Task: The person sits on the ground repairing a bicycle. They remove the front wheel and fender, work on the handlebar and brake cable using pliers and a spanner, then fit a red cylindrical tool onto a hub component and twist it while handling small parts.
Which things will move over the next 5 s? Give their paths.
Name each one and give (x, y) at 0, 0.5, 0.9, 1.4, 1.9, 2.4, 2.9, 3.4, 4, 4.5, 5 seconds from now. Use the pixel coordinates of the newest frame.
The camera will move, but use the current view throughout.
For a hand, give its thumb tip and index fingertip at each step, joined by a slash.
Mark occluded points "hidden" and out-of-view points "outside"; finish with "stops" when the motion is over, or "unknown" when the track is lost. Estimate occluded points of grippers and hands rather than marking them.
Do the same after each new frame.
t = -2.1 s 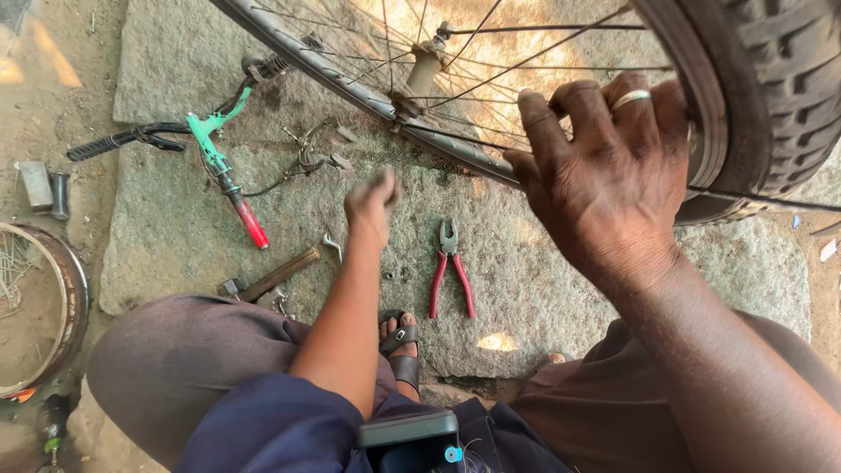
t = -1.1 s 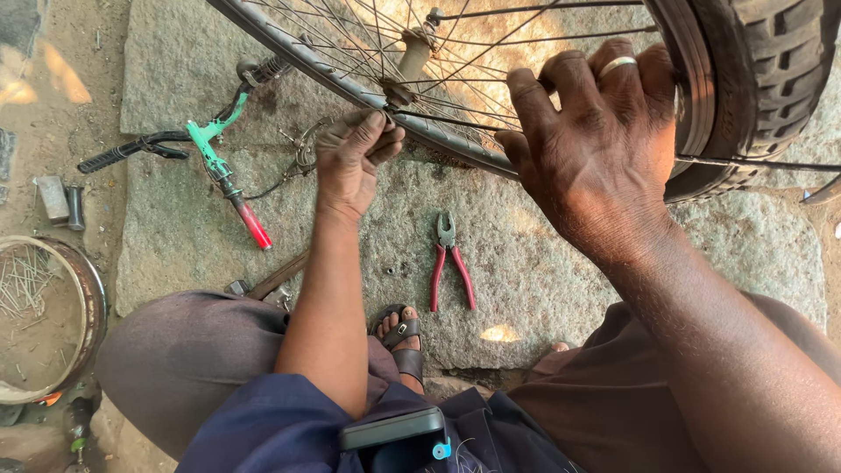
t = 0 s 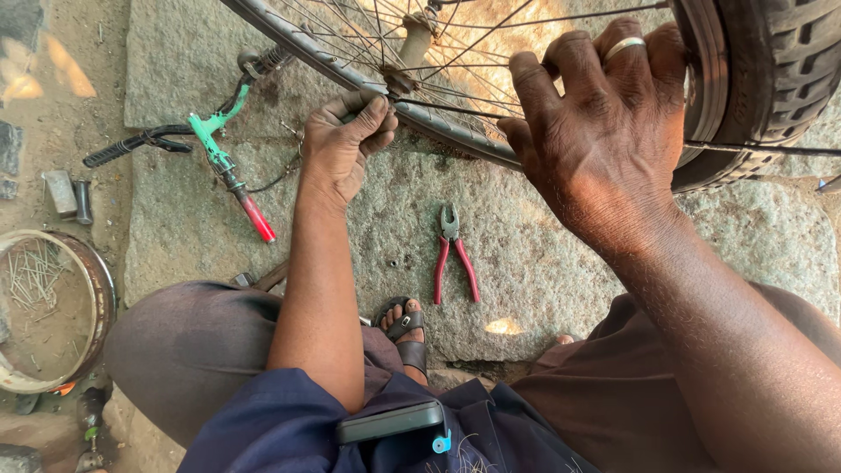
bicycle wheel with fender: (486, 46) (494, 46) (478, 76) (464, 104) (458, 77) (445, 75) (446, 97) (440, 75) (424, 50) (417, 11) (394, 7)
small metal nut: (393, 263) (393, 263) (393, 263) (393, 264) (372, 123) (356, 122) (356, 153) hidden hidden hidden hidden
left hand: (380, 101)/(378, 94) (380, 95)/(381, 97) (362, 100)/(376, 118) (390, 259)/(387, 248) (358, 108)/(363, 106) (348, 114)/(357, 110) (377, 136)/(348, 128) (361, 125)/(364, 129) outside outside outside
right hand: (521, 124)/(532, 67) (526, 126)/(541, 73) (529, 137)/(539, 82) (527, 144)/(532, 81) (492, 143)/(507, 98) (475, 143)/(484, 94) (481, 157)/(489, 104) (464, 158)/(476, 107) (493, 152)/(510, 92) (521, 32)/(519, 67) outside

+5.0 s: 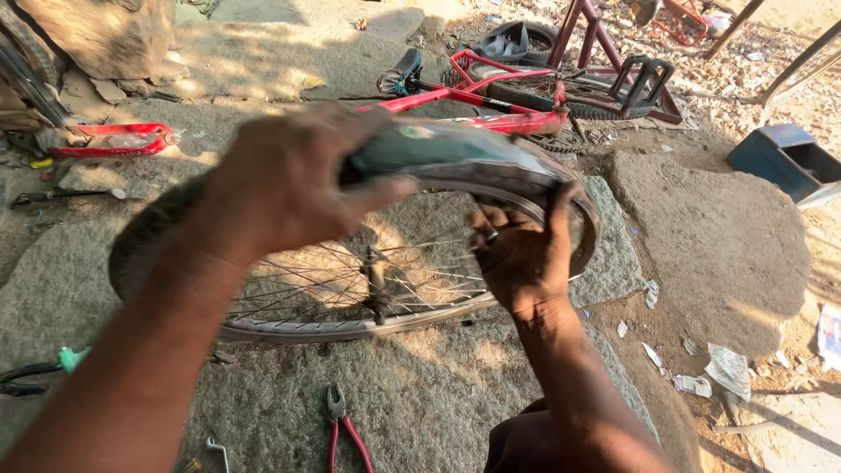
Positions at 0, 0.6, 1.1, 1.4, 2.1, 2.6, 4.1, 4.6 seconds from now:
bicycle wheel with fender: (374, 250) (610, 255) (519, 312) (521, 326) (509, 301) (496, 303) (500, 339) (500, 339)
red-handled pliers: (339, 424) (339, 424) (339, 424) (339, 424) (339, 424) hidden outside outside
handlebar with green stem: (68, 361) (68, 361) (68, 361) (68, 361) (68, 361) (68, 361) outside (46, 383)
left hand: (404, 195)/(384, 148) (440, 350)/(413, 294) (452, 417)/(418, 388) (447, 422)/(432, 409) (297, 250)/(288, 228) (296, 225)/(288, 208) (22, 354)/(9, 374) (59, 300)/(60, 320)
right hand: (581, 188)/(503, 187) (522, 220)/(528, 224) (409, 305)/(416, 288) (411, 326)/(420, 298) (400, 314)/(408, 287) (382, 418)/(386, 394) outside outside

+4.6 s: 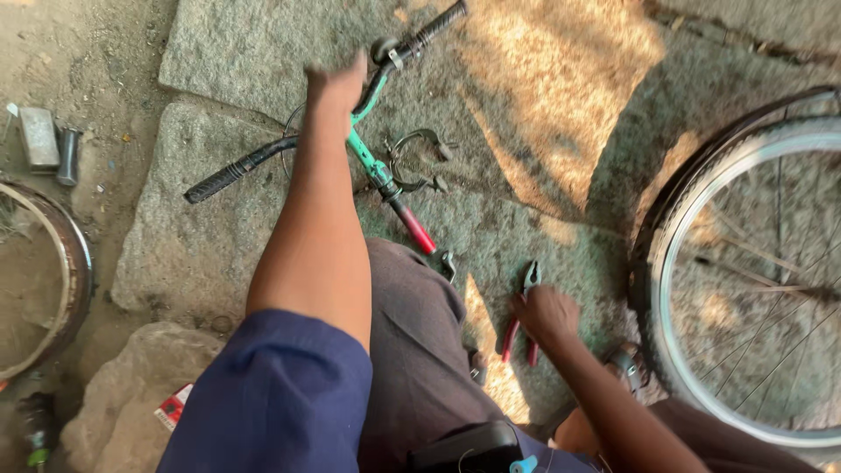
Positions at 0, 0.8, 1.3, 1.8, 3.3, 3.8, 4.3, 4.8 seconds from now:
red-handled pliers: (526, 309) (533, 305) (534, 306) (532, 310) (475, 232) (485, 232) (499, 221) (493, 228)
handlebar with green stem: (344, 129) (389, 164) stops
metal brake caliper: (418, 160) (418, 160) (435, 150) (509, 109) (490, 120) (508, 131) (520, 135) (514, 128)
left hand: (363, 34)/(337, 52) (421, 128)/(404, 119) (441, 203)/(451, 163) (509, 131)/(498, 103) (482, 125)/(485, 90) (502, 138)/(511, 101) (532, 154)/(502, 133) (522, 134)/(510, 103)
right hand: (502, 299)/(527, 315) (519, 305)/(548, 309) (515, 306)/(534, 317) (509, 304)/(539, 303) (477, 257)/(476, 223) (497, 251)/(474, 221) (476, 253)/(480, 232) (506, 241)/(478, 230)

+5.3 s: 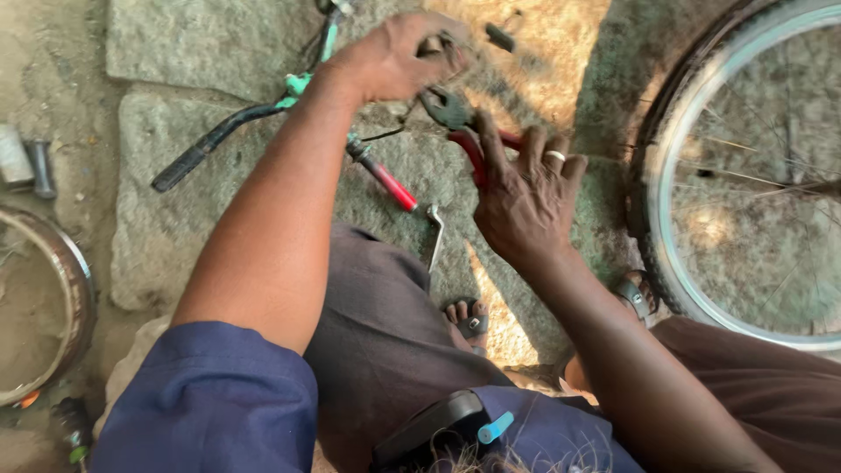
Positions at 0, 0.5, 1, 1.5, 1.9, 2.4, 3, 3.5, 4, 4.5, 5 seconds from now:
red-handled pliers: (473, 134) (454, 156) (460, 159) (443, 181) (431, 211) (426, 201) (430, 195) (416, 198) (430, 196) (424, 204) (440, 190)
metal brake caliper: (467, 53) (453, 50) (450, 76) (462, 75) (440, 130) (436, 112) (438, 111) (438, 117) (441, 118) (448, 125) (446, 115)
left hand: (473, 68)/(464, 27) (458, 55)/(444, 34) (443, 97)/(439, 54) (465, 100)/(451, 61) (419, 132)/(411, 97) (424, 129)/(411, 90) (430, 131)/(421, 97) (432, 137)/(427, 100) (433, 136)/(427, 98) (437, 144)/(427, 101) (441, 136)/(432, 104)
right hand: (449, 181)/(466, 147) (481, 162)/(441, 155) (455, 192)/(460, 150) (479, 227)/(469, 168) (471, 232)/(439, 216) (469, 227)/(442, 208) (449, 230)/(450, 194) (464, 205)/(427, 199) (466, 208)/(433, 192) (459, 218)/(443, 197) (444, 239)/(461, 204)

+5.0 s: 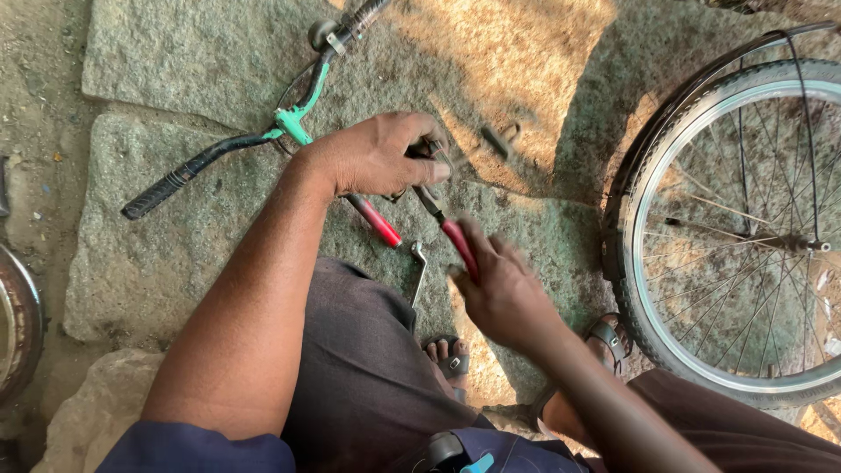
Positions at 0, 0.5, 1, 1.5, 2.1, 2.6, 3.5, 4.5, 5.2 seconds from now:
red-handled pliers: (449, 230) (436, 241) (456, 233) (485, 273) stops
handlebar with green stem: (290, 124) (290, 124) (290, 124) (290, 124) (290, 124) (290, 124) (290, 124) (290, 124) (288, 146)
metal brake caliper: (449, 151) (452, 152) (430, 129) (485, 239) (464, 218) (462, 192) (463, 228) (557, 241) (351, 105)
left hand: (446, 172)/(434, 139) (444, 157)/(434, 115) (447, 125)/(439, 107) (462, 257)/(499, 238) (449, 205)/(453, 165) (431, 164)/(438, 157) (416, 181)/(435, 145) (416, 146)/(419, 131) (368, 93)/(362, 85)
right hand: (445, 276)/(460, 238) (471, 245)/(431, 232) (457, 265)/(470, 243) (546, 205)/(493, 212) (488, 249)/(472, 257) (571, 196)/(498, 219) (488, 241)/(472, 205) (609, 214)/(615, 222) (565, 176)/(585, 157)

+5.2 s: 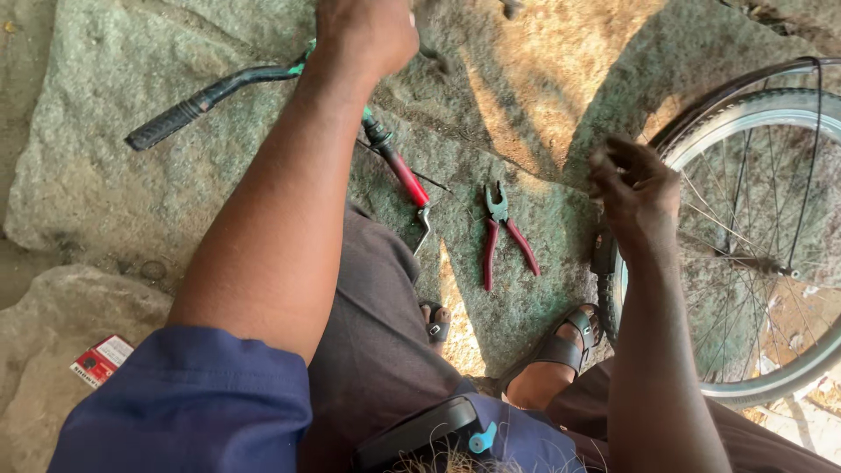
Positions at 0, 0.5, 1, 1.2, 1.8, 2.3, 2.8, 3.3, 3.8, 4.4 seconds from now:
handlebar with green stem: (310, 63) (320, 50) (324, 63) (323, 49) outside outside (413, 9) (415, 100) (405, 126) (381, 77)
left hand: (402, 24)/(395, 14) (351, 12)/(332, 4) (344, 28)/(320, 64) (329, 10)/(331, 39) outside outside/(435, 6) outside outside (558, 30)/(555, 3) outside
right hand: (594, 155)/(612, 140) (495, 255)/(523, 252) (495, 249)/(508, 255) (493, 248)/(509, 254) (500, 240)/(515, 253) (812, 31)/(804, 34) (747, 16)/(747, 21) (745, 43)/(747, 56) (745, 32)/(745, 47) outside

